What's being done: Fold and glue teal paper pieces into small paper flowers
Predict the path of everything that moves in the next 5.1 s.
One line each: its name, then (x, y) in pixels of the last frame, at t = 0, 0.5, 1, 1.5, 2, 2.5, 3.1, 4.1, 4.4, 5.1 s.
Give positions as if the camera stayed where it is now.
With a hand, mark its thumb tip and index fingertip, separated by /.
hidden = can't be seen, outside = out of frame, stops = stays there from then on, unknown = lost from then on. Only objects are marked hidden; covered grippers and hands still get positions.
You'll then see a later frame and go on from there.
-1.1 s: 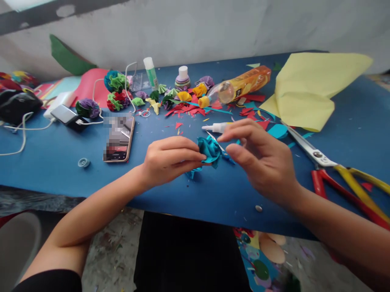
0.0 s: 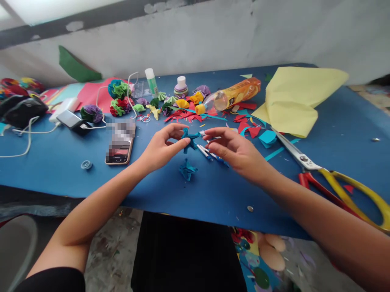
teal paper flower: (190, 140) (173, 126) (161, 119) (165, 123) stops
teal paper flower: (187, 171) (188, 168) (192, 135) (178, 118) (181, 123) stops
white glue bottle with yellow label: (220, 131) (220, 131) (220, 131) (220, 131) (220, 131) (218, 131) (219, 144) (221, 149) (220, 150) (221, 158)
left hand: (190, 141)/(188, 131) (171, 127)/(170, 118) (159, 121)/(160, 110) (161, 121)/(159, 112) (180, 136)/(185, 133) (194, 152)/(189, 133) (198, 147)/(198, 145) (196, 152)/(200, 147) (196, 150)/(200, 149) (195, 165)/(199, 171)
right hand: (205, 147)/(201, 135) (188, 176)/(181, 157) (189, 142)/(184, 123) (172, 118)/(173, 112) (214, 122)/(210, 114) (222, 136)/(222, 127) (226, 148)/(220, 138) (230, 159)/(234, 139) (230, 158)/(233, 140) (227, 164)/(224, 142)

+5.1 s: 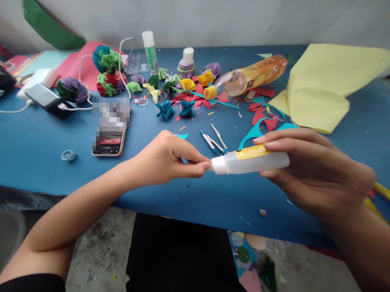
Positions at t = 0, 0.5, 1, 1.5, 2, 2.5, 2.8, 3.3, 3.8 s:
white glue bottle with yellow label: (250, 160) (256, 159) (252, 161) (242, 163) (246, 156) (247, 152) (243, 151) (247, 149) (249, 147)
left hand: (207, 164)/(211, 171) (212, 169)/(219, 170) (210, 171)/(219, 174) (203, 165)/(206, 172) (206, 158)/(203, 164) (207, 156)/(213, 156) (204, 147)/(207, 151) (200, 127)/(195, 138) (202, 142)/(205, 142)
right hand: (251, 165)/(263, 138) (262, 162)/(279, 133) (261, 164)/(271, 138) (252, 168)/(261, 151) (259, 158)/(275, 143) (258, 158)/(278, 144) (256, 158)/(275, 147) (256, 156)/(276, 143) (257, 156)/(282, 141)

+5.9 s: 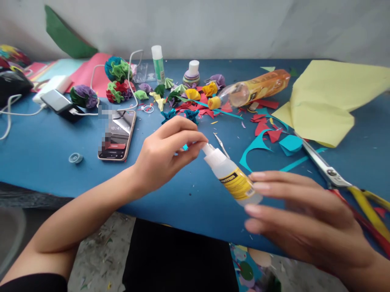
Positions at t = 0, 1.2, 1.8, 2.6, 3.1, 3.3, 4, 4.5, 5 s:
white glue bottle with yellow label: (233, 178) (235, 195) (241, 192) (235, 194) (238, 191) (240, 192) (242, 189) (238, 190) (237, 192)
left hand: (203, 144)/(206, 144) (211, 167)/(212, 169) (216, 161)/(217, 164) (214, 168)/(215, 169) (219, 162)/(225, 154) (216, 169)/(224, 165) (209, 142)/(212, 144) (212, 157)/(217, 159) (216, 150)/(217, 143)
right hand: (249, 212)/(242, 201) (222, 201)/(221, 178) (223, 197)/(224, 177) (220, 198)/(220, 182) (223, 197)/(224, 176) (223, 198)/(224, 177) (226, 195)/(228, 174) (224, 195)/(223, 176) (226, 197)/(222, 178)

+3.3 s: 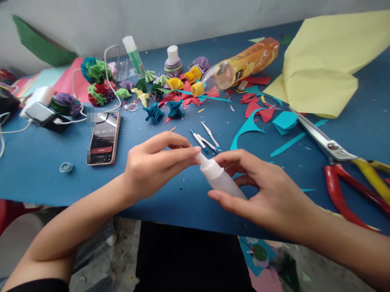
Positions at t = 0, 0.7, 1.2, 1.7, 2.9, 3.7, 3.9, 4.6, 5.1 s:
white glue bottle with yellow label: (222, 180) (226, 177) (220, 179) (221, 181) (215, 187) (216, 182) (213, 186) (216, 188) (218, 183)
left hand: (196, 159)/(202, 154) (180, 131)/(187, 133) (190, 147)/(194, 149) (188, 139)/(190, 132) (192, 146)/(198, 147) (192, 149)/(196, 149) (194, 149)/(195, 152) (197, 152)/(196, 141) (183, 134)/(194, 135)
right hand: (206, 188)/(208, 166) (210, 185)/(212, 163) (208, 186)/(207, 166) (209, 187)/(206, 168) (221, 180)/(198, 172) (217, 180)/(196, 176) (214, 184)/(194, 177) (219, 175)/(199, 178) (224, 166)/(202, 174)

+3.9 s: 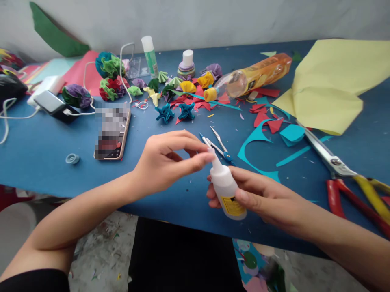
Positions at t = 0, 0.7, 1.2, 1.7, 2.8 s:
white glue bottle with yellow label: (227, 191) (232, 193) (235, 188) (242, 188) (244, 186)
left hand: (211, 153)/(211, 156) (213, 157)/(213, 146) (206, 138)/(213, 140) (194, 144)/(214, 151) (205, 148)/(204, 147)
right hand: (230, 189)/(205, 180) (235, 181)/(213, 182) (241, 172)/(215, 178) (247, 170)/(221, 180) (245, 168)/(220, 179)

